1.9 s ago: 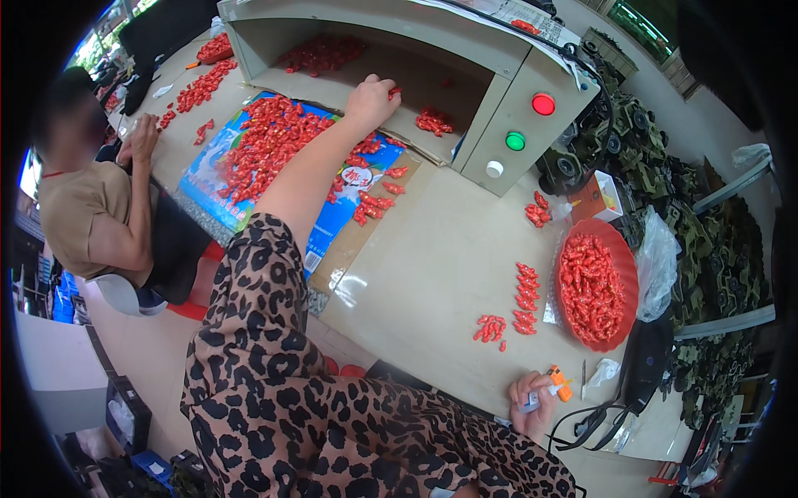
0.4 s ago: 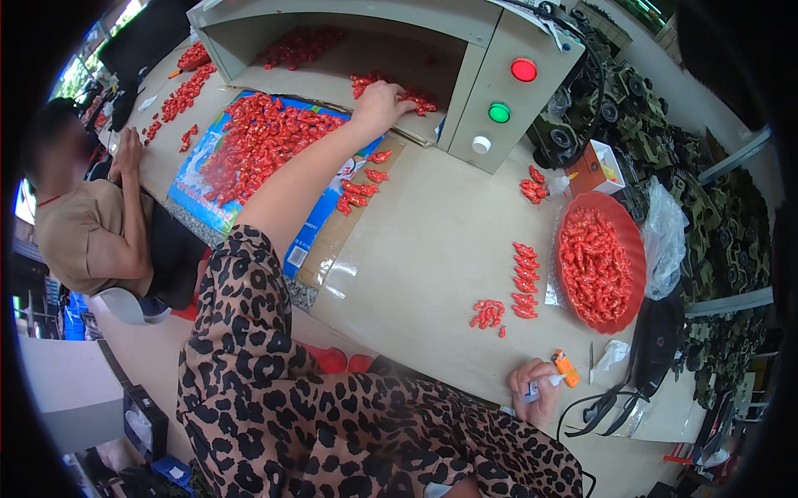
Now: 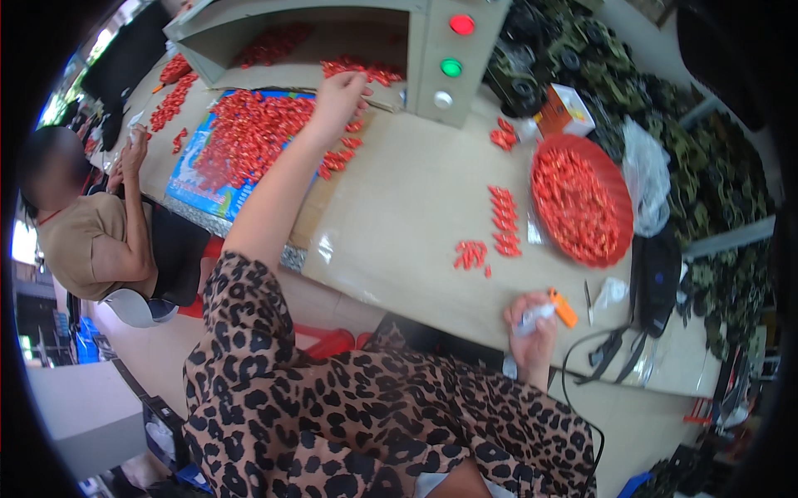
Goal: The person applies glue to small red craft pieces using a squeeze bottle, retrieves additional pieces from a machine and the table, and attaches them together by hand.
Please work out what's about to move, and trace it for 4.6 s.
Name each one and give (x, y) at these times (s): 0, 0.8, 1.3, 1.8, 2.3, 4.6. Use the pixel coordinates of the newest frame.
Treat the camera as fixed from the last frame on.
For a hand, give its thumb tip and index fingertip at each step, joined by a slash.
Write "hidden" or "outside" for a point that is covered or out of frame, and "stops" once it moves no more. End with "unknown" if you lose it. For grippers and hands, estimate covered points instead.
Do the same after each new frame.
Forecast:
white glue squeeze bottle with yellow nozzle: (530, 319) (515, 302) (541, 288) (534, 288) (523, 307) (519, 312)
red craft piece with gold marks: (363, 85) (464, 283) (469, 271) (472, 271) (465, 278) (464, 279)
left hand: (367, 80)/(371, 89) (465, 295)/(473, 269) (477, 290)/(475, 258) (479, 290)/(480, 263) (476, 287)/(463, 270) (472, 288)/(459, 273)
right hand: (543, 321)/(533, 300) (525, 302)/(519, 277) (549, 295)/(543, 279) (547, 288)/(540, 276) (521, 306)/(528, 295) (509, 311)/(521, 303)

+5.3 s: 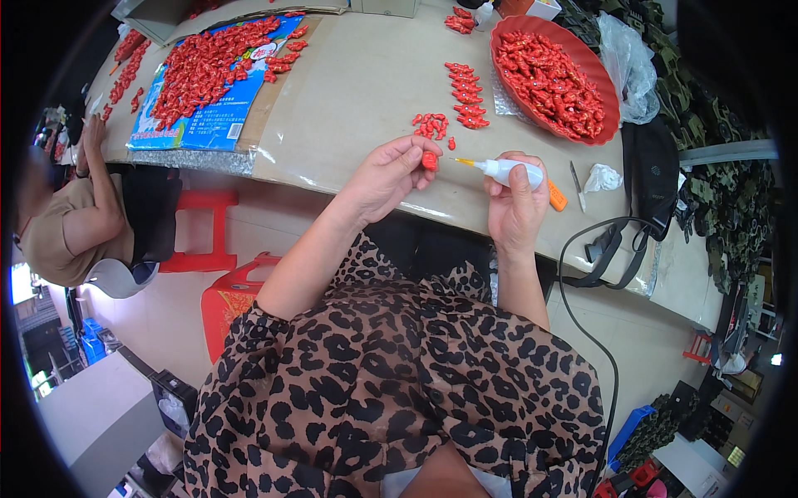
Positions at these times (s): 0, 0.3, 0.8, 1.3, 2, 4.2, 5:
white glue squeeze bottle with yellow nozzle: (511, 172) (500, 180) (499, 180) (496, 183) (506, 180) (500, 189) (510, 163)
left hand: (424, 151)/(438, 153) (420, 146)/(436, 158) (421, 148)/(437, 159) (420, 148)/(437, 158) (422, 156)/(434, 153) (424, 168)/(429, 150) (416, 156)/(425, 144)
right hand: (524, 169)/(515, 164) (496, 176)/(502, 170) (491, 177)/(499, 169) (489, 180)/(499, 174) (505, 176)/(508, 172) (489, 183)/(504, 179) (516, 167)/(517, 151)

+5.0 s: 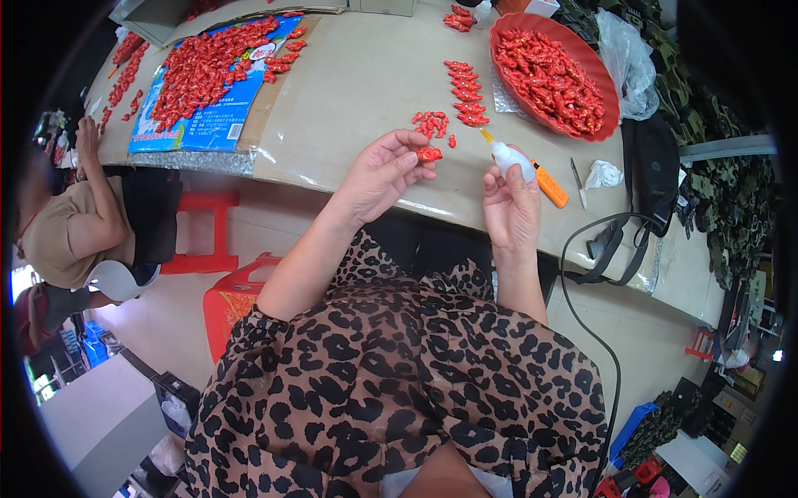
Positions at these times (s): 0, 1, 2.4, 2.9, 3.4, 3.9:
white glue squeeze bottle with yellow nozzle: (511, 162) (475, 148) (503, 203) stops
red craft piece with gold marks: (428, 154) (422, 161) (454, 183) stops
tiny red craft part: (451, 142) hidden (466, 186) stops
left hand: (417, 155)/(426, 143) (408, 151)/(425, 150) (444, 178)/(452, 174) stops
right hand: (518, 166)/(518, 150) (468, 153)/(457, 141) (473, 189)/(472, 189) stops

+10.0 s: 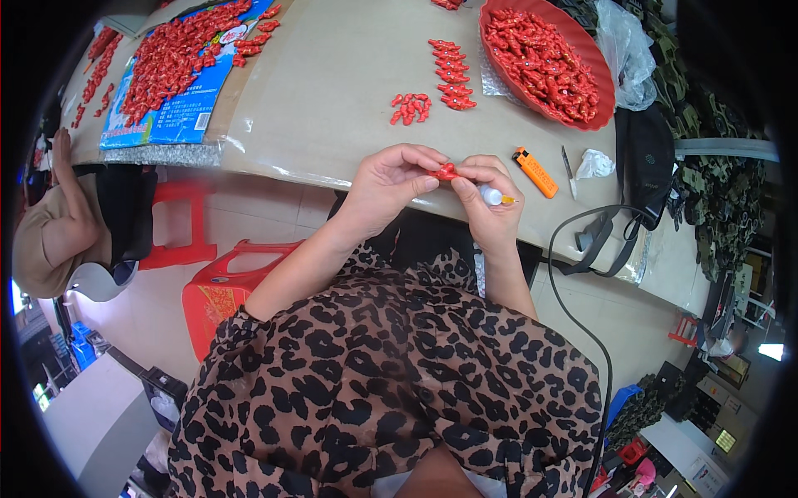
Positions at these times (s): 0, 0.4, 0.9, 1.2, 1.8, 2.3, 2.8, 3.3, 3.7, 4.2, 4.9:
white glue squeeze bottle with yellow nozzle: (491, 195) (490, 196) (489, 194) (488, 194) (488, 188) (484, 179) (492, 183) (489, 185) (496, 161) (500, 150) (483, 175)
red craft piece with gold marks: (444, 172) (442, 174) (442, 174) (438, 172) (429, 115) (438, 40) stops
red craft piece with gold marks: hidden hidden hidden hidden hidden hidden hidden outside (380, 133) (410, 145) (408, 150)
left hand: (437, 182)/(440, 170) (437, 184)/(441, 171) (436, 175)/(448, 161) (438, 180)/(448, 162) (434, 124)/(437, 110) (439, 41)/(443, 37) outside outside (383, 140)/(402, 133) (422, 159)/(414, 137) (421, 162)/(409, 144)
right hand: (456, 182)/(460, 174) (456, 183)/(459, 174) (457, 180)/(459, 177) (454, 180)/(457, 179) (470, 182)/(477, 161) (479, 182)/(482, 163) (500, 183)/(496, 160) (495, 184)/(500, 154) (503, 163)/(504, 147) (510, 153)/(508, 139) (469, 177)/(489, 165)

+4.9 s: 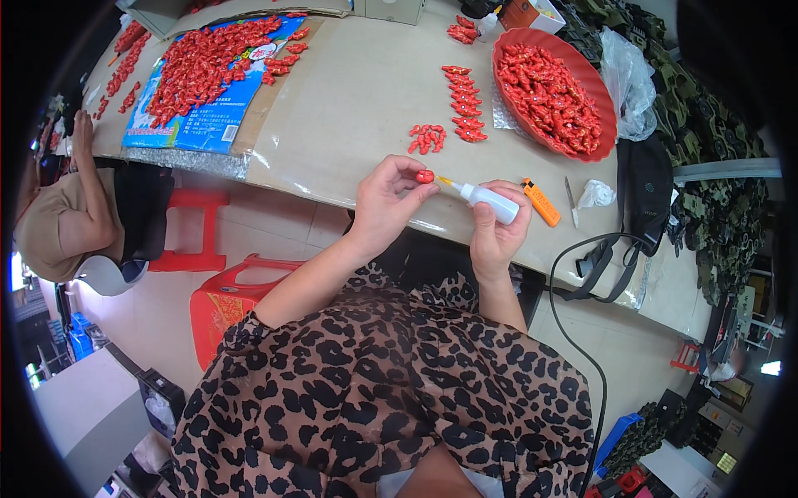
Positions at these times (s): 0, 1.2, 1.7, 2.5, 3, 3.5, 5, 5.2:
white glue squeeze bottle with yellow nozzle: (493, 203) hidden hidden (489, 204) (491, 203) (505, 192) (496, 201) (496, 201)

